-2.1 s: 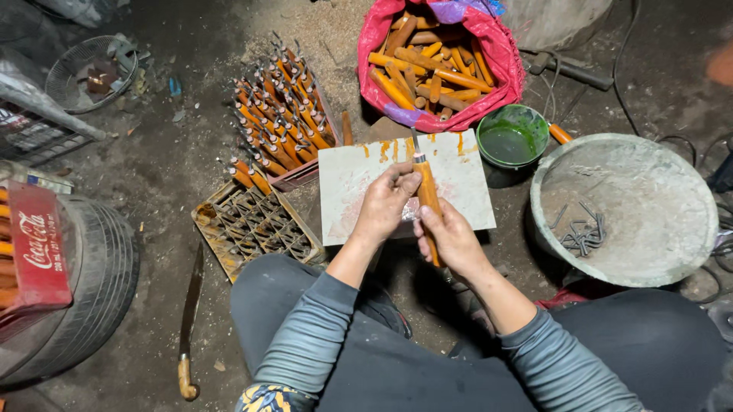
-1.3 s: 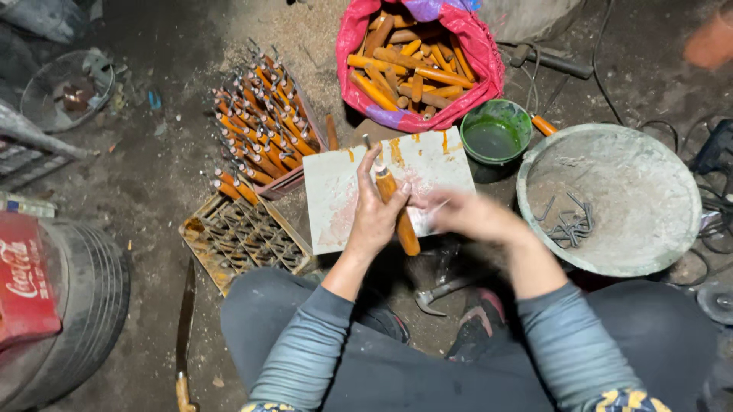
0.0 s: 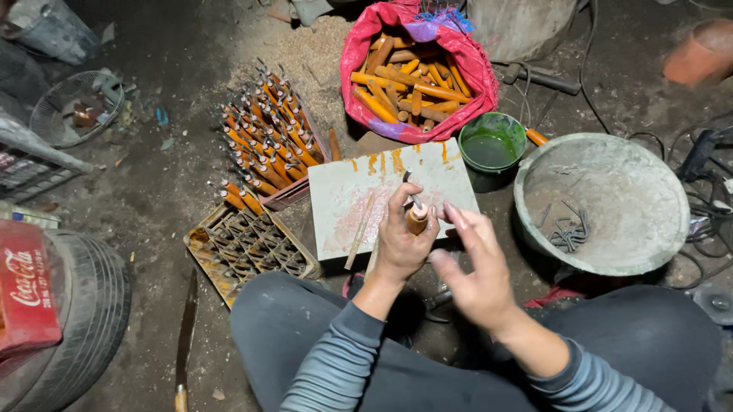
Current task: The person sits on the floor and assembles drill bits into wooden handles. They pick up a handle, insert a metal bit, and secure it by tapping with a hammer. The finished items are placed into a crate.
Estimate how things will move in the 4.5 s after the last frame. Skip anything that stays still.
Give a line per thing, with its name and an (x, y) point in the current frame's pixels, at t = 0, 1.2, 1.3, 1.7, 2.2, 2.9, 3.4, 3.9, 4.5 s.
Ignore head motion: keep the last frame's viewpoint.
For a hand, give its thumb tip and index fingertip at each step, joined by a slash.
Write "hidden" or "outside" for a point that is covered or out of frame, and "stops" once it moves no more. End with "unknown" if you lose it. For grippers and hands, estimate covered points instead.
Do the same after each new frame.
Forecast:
wooden-handled tool with curved metal bit: (416, 220) (420, 225) (419, 224) (415, 215) (379, 198) (372, 200) (397, 193) (417, 194) (427, 205)
left hand: (434, 212)/(413, 186) (436, 231)/(420, 195) (434, 229)/(418, 193) (426, 215)/(415, 182) (392, 194)/(369, 166) (385, 198)/(363, 169) (410, 191)/(392, 163) (430, 193)/(412, 163) (441, 209)/(423, 174)
right hand: (435, 256)/(447, 206) (425, 255)/(437, 212) (424, 254)/(435, 210) (425, 254)/(429, 220) (426, 221)/(421, 198) (447, 206)/(438, 196) (494, 159)/(498, 159) (513, 152)/(535, 149) (473, 188)/(489, 194)

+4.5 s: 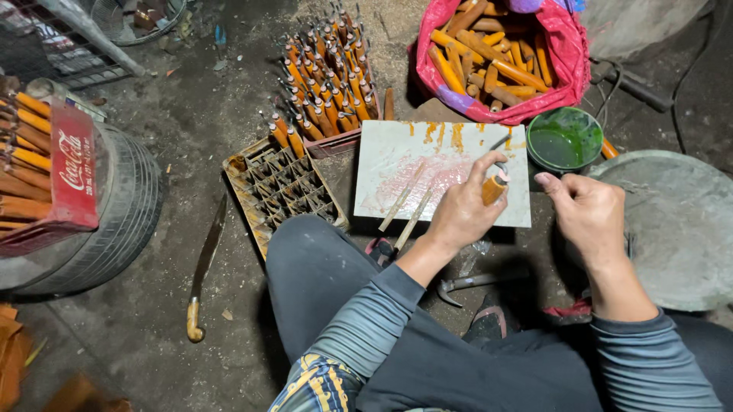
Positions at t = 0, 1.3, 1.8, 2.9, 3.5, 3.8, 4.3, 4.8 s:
wooden-handled tool with curved metal bit: (494, 188) (503, 208) (491, 196) (483, 197) (487, 199) (489, 201) (481, 199) (478, 199)
left hand: (507, 195)/(499, 155) (507, 216)/(524, 176) (505, 207)/(505, 157) (501, 197)/(490, 158) (505, 200)/(496, 162) (509, 207)/(501, 164) (497, 210)/(495, 163) (490, 209)/(489, 161)
right hand: (542, 182)/(556, 192) (514, 215)/(527, 195) (502, 223)/(514, 180) (484, 233)/(528, 179) (493, 228)/(532, 180) (494, 219)/(510, 186) (493, 221)/(506, 185) (480, 232)/(511, 183)

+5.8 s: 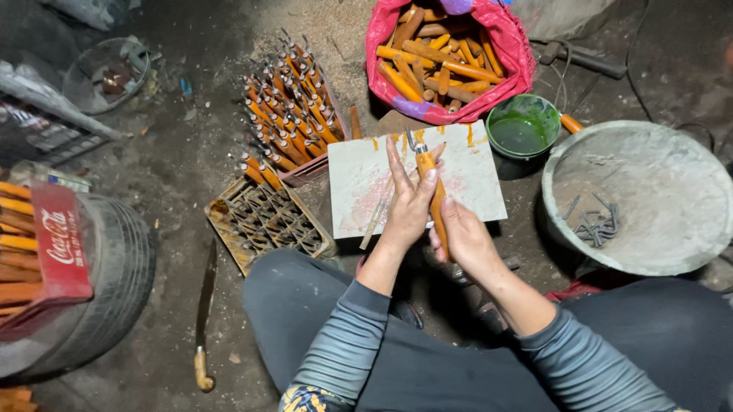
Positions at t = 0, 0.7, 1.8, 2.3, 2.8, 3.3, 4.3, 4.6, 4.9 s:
wooden-handled tool with curved metal bit: (434, 195) (445, 186) (426, 193) (428, 193) (353, 159) (234, 166) (269, 184) stops
left hand: (430, 173)/(387, 141) (427, 171)/(434, 159) (397, 162)/(419, 163) (404, 162)/(423, 166) (341, 144)/(342, 140) (226, 163)/(214, 154) (269, 178)/(256, 174) (271, 183)/(257, 178) (268, 181)/(249, 179)
right hand: (446, 200)/(428, 222) (465, 189)/(441, 208) (462, 191)/(424, 218) (464, 191)/(422, 211) (402, 243)/(411, 242) (509, 211)/(525, 222) (522, 231)/(536, 235) (522, 235)/(536, 238) (522, 232)/(533, 229)

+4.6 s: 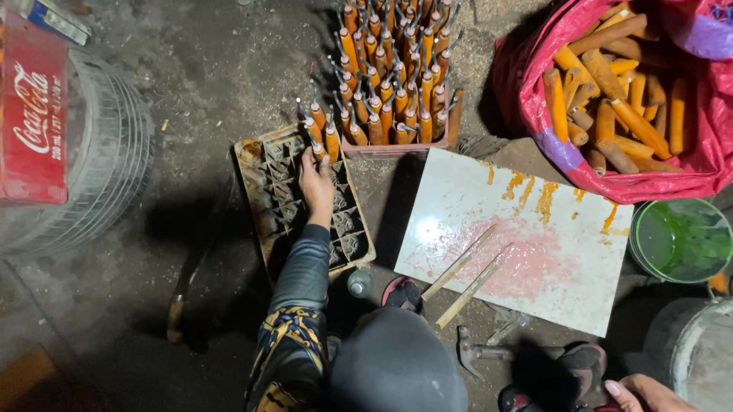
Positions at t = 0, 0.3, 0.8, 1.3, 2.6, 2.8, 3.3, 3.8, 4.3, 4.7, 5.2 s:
orange wooden handle: hidden hidden hidden hidden hidden hidden hidden hidden (682, 58) outside outside
left hand: (326, 158)/(311, 146) (325, 160)/(302, 149) (373, 92)/(367, 80) (386, 166)/(379, 157) (367, 192)/(362, 188) (359, 192)/(353, 185) (331, 190)/(322, 187) (360, 177)/(354, 168) (377, 168)/(372, 158) (440, 142)/(435, 131) outside
right hand: (606, 379)/(617, 387) (610, 380)/(624, 381) (634, 383)/(646, 365) (621, 391)/(630, 368) (687, 391)/(720, 401) outside (674, 81)/(705, 63) (641, 90)/(665, 79) (670, 70)/(675, 55) outside outside

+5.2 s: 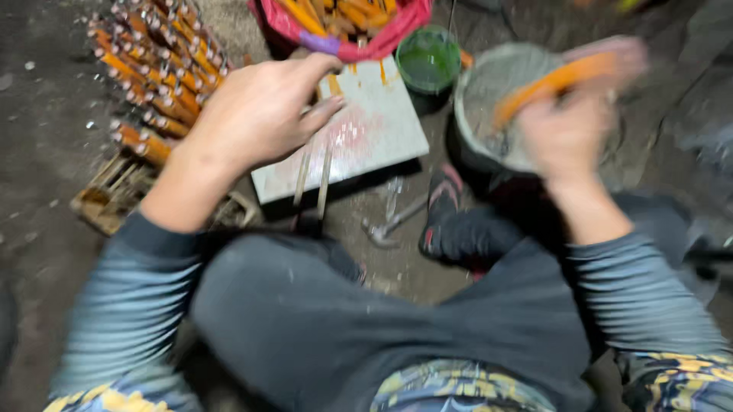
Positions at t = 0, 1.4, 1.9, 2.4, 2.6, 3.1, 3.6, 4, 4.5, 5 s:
orange wooden handle: (552, 85) (393, 202) (335, 209) (311, 206) (316, 201) (315, 203) (323, 193) (324, 189) (324, 187) (324, 174)
bent metal bit: hidden hidden (423, 118) (361, 131) (355, 132) (360, 141) stops
left hand: (337, 109)/(329, 77) (411, 205)/(398, 190) (351, 195)/(341, 189) (320, 191)/(313, 185) (327, 192)/(318, 190) (324, 191)/(309, 189) (334, 170)/(313, 169) (331, 164)/(308, 162) (334, 163)/(316, 162) (336, 162)/(319, 154)
right hand: (511, 110)/(553, 68) (504, 143)/(512, 141) (433, 119)/(432, 122) (368, 141)/(380, 135) (368, 137)/(372, 138) (377, 136)/(379, 140) (377, 147)/(378, 155) (382, 137)/(387, 134) (371, 143)/(378, 148) (378, 140)/(379, 137)

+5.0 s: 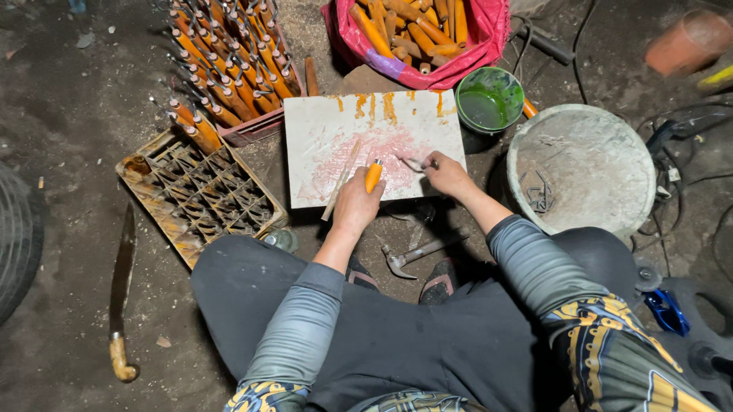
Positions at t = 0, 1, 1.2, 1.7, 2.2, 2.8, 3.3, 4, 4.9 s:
orange wooden handle: (366, 191) (369, 173) (375, 174) (376, 174) (371, 191) (373, 211) (380, 216) (373, 211) (376, 198)
bent metal bit: (412, 164) (414, 152) (417, 155) (431, 153) (426, 171) (415, 198) (422, 202) (429, 183) (417, 179)
left hand: (382, 183)/(367, 171) (389, 173)/(373, 160) (394, 175)/(379, 162) (394, 176)/(382, 159) (392, 197)/(389, 175) (395, 223)/(385, 192) (392, 207)/(397, 200) (384, 199)/(394, 201) (382, 186)/(390, 188)
right hand: (427, 168)/(428, 164) (435, 164)/(434, 178) (437, 168)/(437, 183) (447, 168)/(449, 187) (439, 188)/(448, 187) (423, 211)/(428, 203) (445, 211)/(438, 203) (462, 191)/(458, 182) (433, 186)/(436, 180)

